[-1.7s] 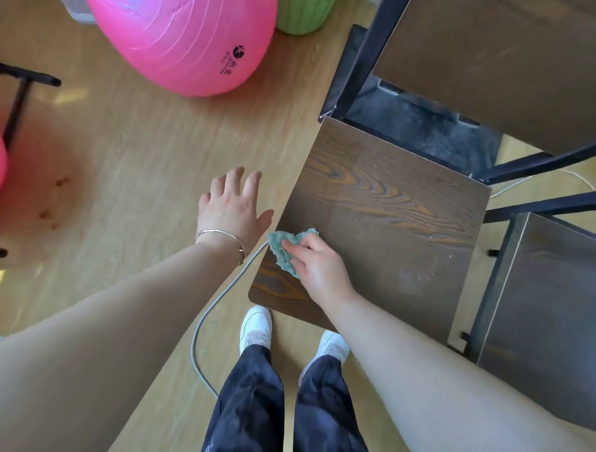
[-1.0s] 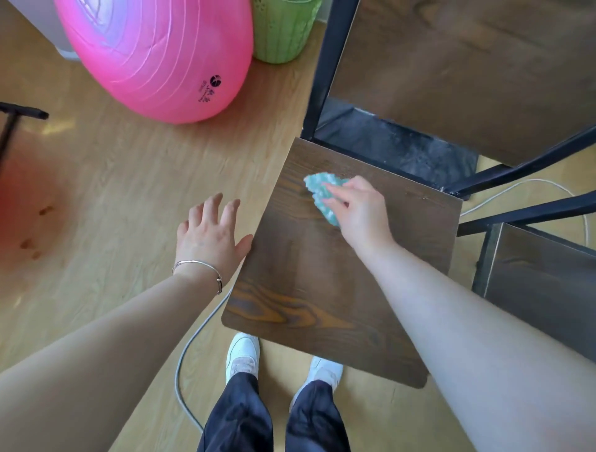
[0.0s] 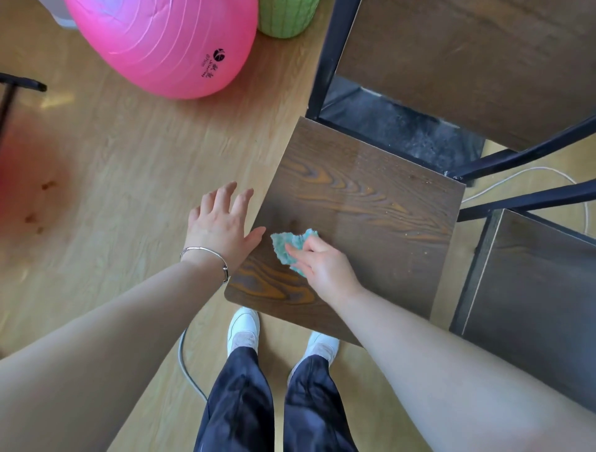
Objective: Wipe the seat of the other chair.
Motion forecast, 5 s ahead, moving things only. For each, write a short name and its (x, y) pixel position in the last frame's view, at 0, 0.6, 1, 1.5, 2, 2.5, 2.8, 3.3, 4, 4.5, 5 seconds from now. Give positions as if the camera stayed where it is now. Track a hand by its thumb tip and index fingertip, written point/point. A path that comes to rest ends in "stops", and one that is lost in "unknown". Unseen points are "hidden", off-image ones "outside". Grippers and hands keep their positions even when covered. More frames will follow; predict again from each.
teal striped cleaning cloth: (291, 248) (344, 201) (360, 148) (344, 203) (312, 323) (391, 171) (394, 164) (369, 227) (365, 295) (423, 174) (384, 264)
left hand: (262, 226)/(247, 187) (266, 236)/(250, 200) (290, 209)/(275, 174) (283, 213)/(268, 178) (280, 255)/(266, 218) (290, 236)/(277, 200) (305, 220)/(294, 184) (312, 225)/(299, 189) (314, 270)/(305, 233) (335, 230)/(327, 196) (347, 237)/(341, 202)
right hand: (292, 262)/(292, 253) (345, 209)/(344, 198) (362, 132)/(367, 144) (342, 194)/(352, 202) (308, 326)/(319, 327) (391, 158)/(399, 166) (396, 151)/(399, 150) (371, 232)/(367, 224) (370, 299)/(365, 291) (432, 166)/(430, 160) (392, 272)/(386, 268)

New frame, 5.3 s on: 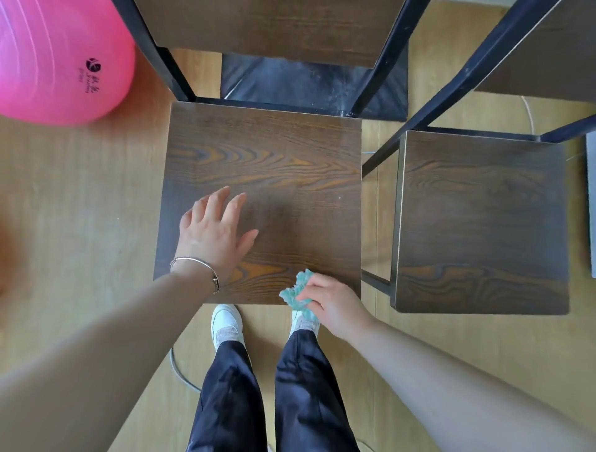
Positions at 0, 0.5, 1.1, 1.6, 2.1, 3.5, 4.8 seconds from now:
teal striped cleaning cloth: (298, 294) (345, 158) (345, 143) (342, 284) (352, 229) (320, 297) (141, 298)
left hand: (253, 233)/(239, 198) (260, 228)/(244, 200) (274, 206)/(258, 179) (283, 230)/(269, 199) (273, 248)/(259, 216) (272, 260)/(261, 222) (117, 249)/(108, 206)
right hand: (309, 301)/(300, 298) (352, 159)/(344, 154) (347, 134)/(350, 127) (347, 285)/(344, 281) (357, 226)/(360, 217) (329, 301)/(322, 293) (155, 302)/(148, 291)

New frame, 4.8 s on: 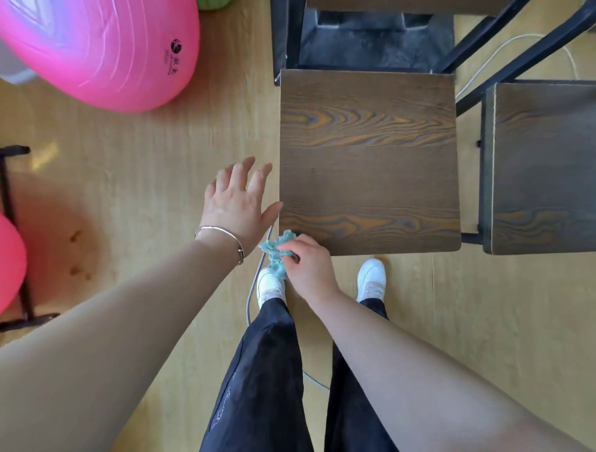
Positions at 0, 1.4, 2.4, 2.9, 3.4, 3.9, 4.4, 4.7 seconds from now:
teal striped cleaning cloth: (277, 253) (340, 177) (445, 122) (412, 83) (287, 91) (285, 163) (310, 244) (432, 133)
left hand: (277, 202)/(263, 165) (293, 157)/(282, 124) (324, 130)/(308, 98) (333, 122)/(318, 92) (280, 142)/(261, 114) (259, 155)/(236, 129) (282, 161)/(263, 131) (307, 140)/(288, 112)
right hand: (290, 255)/(280, 246) (347, 184)/(342, 177) (455, 118)/(450, 114) (416, 83)/(419, 78) (297, 90)/(290, 88) (296, 164)/(284, 160) (325, 242)/(310, 241) (439, 130)/(437, 119)

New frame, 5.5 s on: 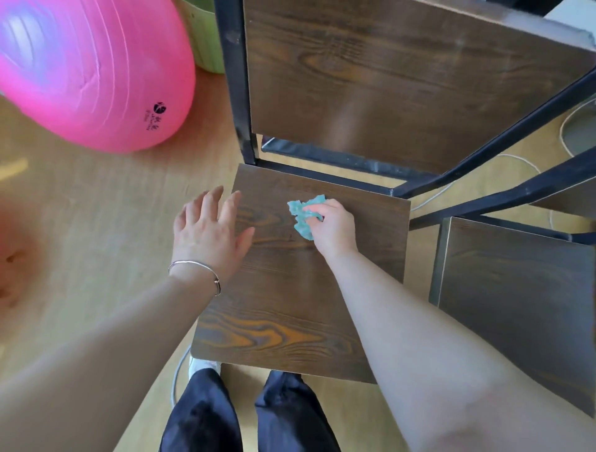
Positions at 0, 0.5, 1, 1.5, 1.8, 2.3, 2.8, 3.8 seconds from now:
teal striped cleaning cloth: (304, 215) (229, 304) (284, 321) (373, 316) (290, 296) (186, 369) (258, 211) (254, 306)
left hand: (248, 229)/(232, 195) (198, 255)/(179, 220) (219, 271)/(207, 233) (244, 254)/(234, 217) (218, 253)/(206, 218) (176, 277)/(162, 242) (176, 268)/(162, 233) (213, 291)/(205, 255)
right hand: (310, 214)/(311, 203) (243, 311)/(231, 304) (296, 326)/(287, 315) (376, 320)/(377, 309) (296, 302)/(292, 291) (199, 375)/(189, 366) (269, 207)/(262, 198) (269, 308)/(256, 298)

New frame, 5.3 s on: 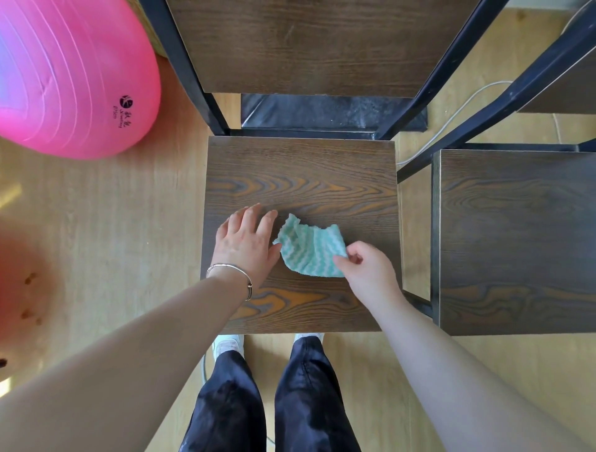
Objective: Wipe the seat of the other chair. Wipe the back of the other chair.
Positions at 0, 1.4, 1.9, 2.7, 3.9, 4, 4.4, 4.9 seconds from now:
teal striped cleaning cloth: (311, 248) (328, 236) (316, 237) (286, 222) (196, 118) (222, 130) (140, 17) outside
left hand: (278, 239)/(271, 207) (277, 228)/(276, 219) (259, 245)/(254, 209) (217, 233)/(206, 199) (119, 201)/(98, 166) (121, 206)/(100, 172) (126, 198)/(110, 165) (157, 154)/(136, 115)
right hand: (337, 255)/(342, 261) (359, 212)/(374, 217) (347, 225)/(342, 215) (292, 213)/(291, 207) (205, 126)/(202, 123) (225, 135)/(225, 131) (161, 35)/(153, 15) outside

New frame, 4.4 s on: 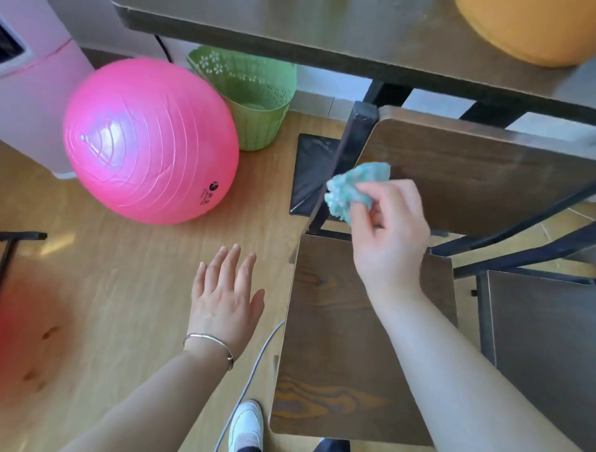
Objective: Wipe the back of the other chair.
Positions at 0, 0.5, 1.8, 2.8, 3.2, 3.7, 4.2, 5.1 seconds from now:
teal striped cleaning cloth: (352, 187) (372, 159) (381, 225) (403, 217) (504, 144) (432, 226) (545, 155) outside
left hand: (259, 290)/(246, 258) (297, 259)/(284, 226) (318, 282)/(304, 250) (349, 279)/(338, 243) (386, 238)/(372, 198) (395, 239)/(381, 201) (415, 241)/(403, 201) (443, 254)/(430, 213)
right hand: (365, 200)/(364, 189) (379, 171)/(375, 166) (389, 234)/(383, 234) (410, 227)/(405, 226) (502, 161)/(506, 149) (438, 237)/(435, 232) (550, 166)/(546, 164) outside

